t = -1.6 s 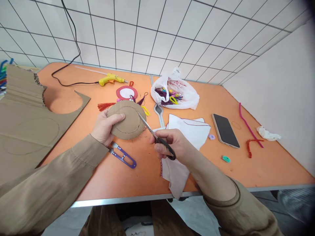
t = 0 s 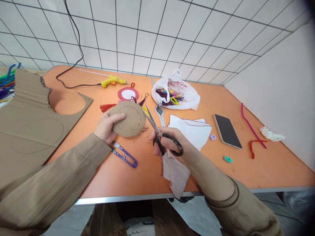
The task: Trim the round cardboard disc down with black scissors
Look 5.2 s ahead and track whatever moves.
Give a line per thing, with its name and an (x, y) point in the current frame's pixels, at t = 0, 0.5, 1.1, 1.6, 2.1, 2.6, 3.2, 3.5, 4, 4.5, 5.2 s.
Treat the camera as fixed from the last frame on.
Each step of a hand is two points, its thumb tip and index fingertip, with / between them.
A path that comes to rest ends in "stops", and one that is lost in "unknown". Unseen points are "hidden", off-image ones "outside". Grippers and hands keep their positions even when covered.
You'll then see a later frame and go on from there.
round cardboard disc: (127, 119) (135, 124) (137, 126) (143, 120) (140, 131) (133, 115) (140, 127) (128, 111) (127, 107) stops
black-handled scissors: (158, 132) (160, 128) (162, 124) (168, 120) (167, 120) (161, 124) (171, 121) (165, 126) (154, 137) (151, 139) (151, 139)
left hand: (127, 113)/(128, 109) (132, 115)/(137, 113) (136, 120)/(141, 115) (139, 126)/(144, 121) (136, 121)/(141, 123) (131, 118)/(131, 110) (138, 124)/(143, 120) (128, 113)/(130, 106) (127, 109)/(129, 104) (127, 109)/(130, 105) (127, 112)/(130, 106)
right hand: (160, 139)/(153, 139) (153, 134)/(152, 128) (153, 132)/(155, 129) (157, 129)/(160, 125) (157, 129)/(159, 124) (151, 131)/(153, 123) (160, 127)/(162, 120) (170, 129)/(156, 131) (160, 141)/(145, 146) (156, 142)/(144, 148) (157, 142)/(143, 148)

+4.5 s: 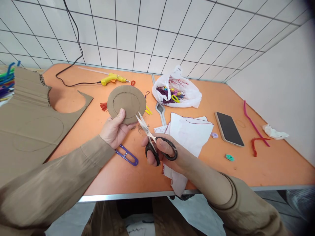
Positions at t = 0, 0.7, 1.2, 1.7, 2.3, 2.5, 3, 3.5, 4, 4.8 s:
round cardboard disc: (127, 105) (126, 106) (138, 119) (151, 118) (138, 149) (142, 140) (148, 136) (132, 115) (126, 106) (127, 112)
black-handled scissors: (152, 137) (151, 136) (172, 119) (174, 118) (157, 133) (163, 127) (172, 116) (168, 119) (152, 136) (154, 134)
left hand: (127, 106)/(131, 102) (127, 110)/(131, 104) (137, 123)/(141, 112) (141, 132)/(147, 124) (143, 129)/(141, 137) (142, 123)/(140, 129) (145, 140)/(151, 128) (133, 114)/(134, 106) (126, 109)/(124, 98) (123, 109)/(126, 99)
right hand: (157, 139)/(145, 146) (158, 139)/(144, 146) (159, 128)/(160, 120) (161, 124)/(164, 125) (149, 142)/(148, 135) (151, 136)/(150, 124) (159, 123)/(160, 116) (172, 127)/(157, 126) (164, 141)/(142, 150) (161, 143)/(144, 145)

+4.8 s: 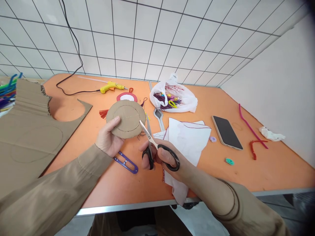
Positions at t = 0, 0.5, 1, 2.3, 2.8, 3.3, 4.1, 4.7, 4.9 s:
left hand: (122, 117)/(125, 106) (125, 122)/(125, 107) (119, 113)/(128, 106) (115, 111)/(127, 106) (114, 111)/(127, 105) (107, 110)/(124, 105) (105, 111)/(121, 105) (105, 109)/(123, 105) (108, 109)/(123, 105)
right hand: (159, 150)/(143, 152) (152, 154)/(143, 149) (154, 149)/(145, 148) (154, 149)/(145, 149) (154, 147)/(144, 148) (155, 149)/(144, 148) (158, 151)/(144, 151) (156, 148)/(146, 150) (155, 148)/(146, 150)

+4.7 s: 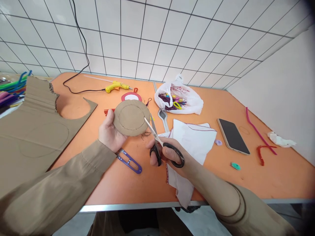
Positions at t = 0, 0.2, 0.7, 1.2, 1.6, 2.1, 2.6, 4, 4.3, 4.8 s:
round cardboard disc: (131, 118) (131, 119) (131, 121) (130, 121) (131, 120) (131, 118) (130, 116) (137, 124) (137, 125) (136, 131)
black-handled scissors: (158, 139) (159, 139) (157, 141) (156, 142) (156, 141) (158, 140) (157, 141) (157, 156) (157, 157) (157, 161)
left hand: (111, 108)/(129, 104) (114, 108)/(129, 105) (117, 110)/(128, 106) (115, 109)/(128, 105) (115, 108)/(130, 104) (124, 114)/(129, 104) (124, 111)/(127, 106) (127, 106)/(136, 111) (127, 107)/(137, 113) (130, 110)/(137, 117)
right hand: (163, 149)/(151, 150) (162, 149)/(151, 150) (154, 152)/(150, 149) (151, 154)/(150, 149) (152, 152)/(150, 148) (153, 152)/(151, 147) (151, 152)/(150, 147) (157, 175)/(153, 164) (157, 175)/(153, 165) (159, 180)/(153, 170)

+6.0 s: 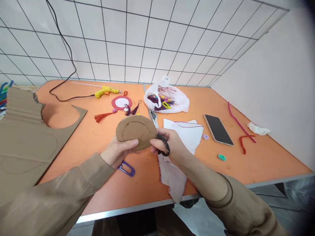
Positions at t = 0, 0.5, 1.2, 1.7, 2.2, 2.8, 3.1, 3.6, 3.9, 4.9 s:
round cardboard disc: (136, 133) (133, 139) (120, 121) (118, 118) (117, 119) (117, 121) (118, 122) (118, 121) (118, 120) (118, 122)
black-handled scissors: (158, 132) (155, 135) (152, 136) (147, 144) (147, 144) (146, 144) (145, 144) (146, 144) stops
left hand: (139, 139)/(139, 128) (133, 134)/(135, 133) (116, 117)/(117, 112) (114, 117)/(114, 111) (115, 118)/(113, 111) (112, 117)/(114, 111) (113, 118)/(115, 111) (113, 117)/(114, 109) (113, 117)/(115, 109) (120, 121)/(118, 111)
right hand: (148, 142)/(146, 140) (147, 143)/(147, 142) (158, 145)/(145, 148) (154, 149)/(142, 157) (152, 149)/(141, 155) (148, 149)/(142, 154) (147, 150)/(141, 154) (147, 150)/(140, 154) (147, 149)/(141, 153) (147, 151)/(145, 154)

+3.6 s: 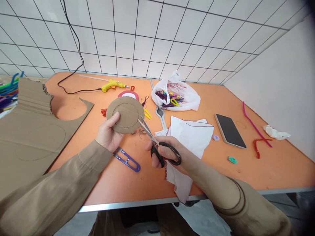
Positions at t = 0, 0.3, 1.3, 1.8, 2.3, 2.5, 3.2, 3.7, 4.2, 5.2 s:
round cardboard disc: (125, 115) (126, 114) (126, 117) (127, 118) (128, 118) (127, 117) (128, 118) (129, 119) (130, 118) (127, 122)
left hand: (121, 111)/(122, 103) (122, 111)/(124, 103) (128, 116)/(126, 105) (130, 118)/(127, 109) (130, 117)/(128, 109) (127, 116)/(127, 106) (132, 119)/(128, 109) (136, 120)/(130, 111) (135, 118)/(129, 109) (128, 112)/(128, 112)
right hand: (157, 147)/(148, 150) (157, 146)/(149, 150) (157, 149)/(153, 151) (157, 144)/(153, 150) (158, 144)/(153, 150) (158, 146)/(153, 149) (158, 143)/(154, 149) (155, 144)/(156, 151) (153, 145)/(154, 149) (147, 154)/(150, 149)

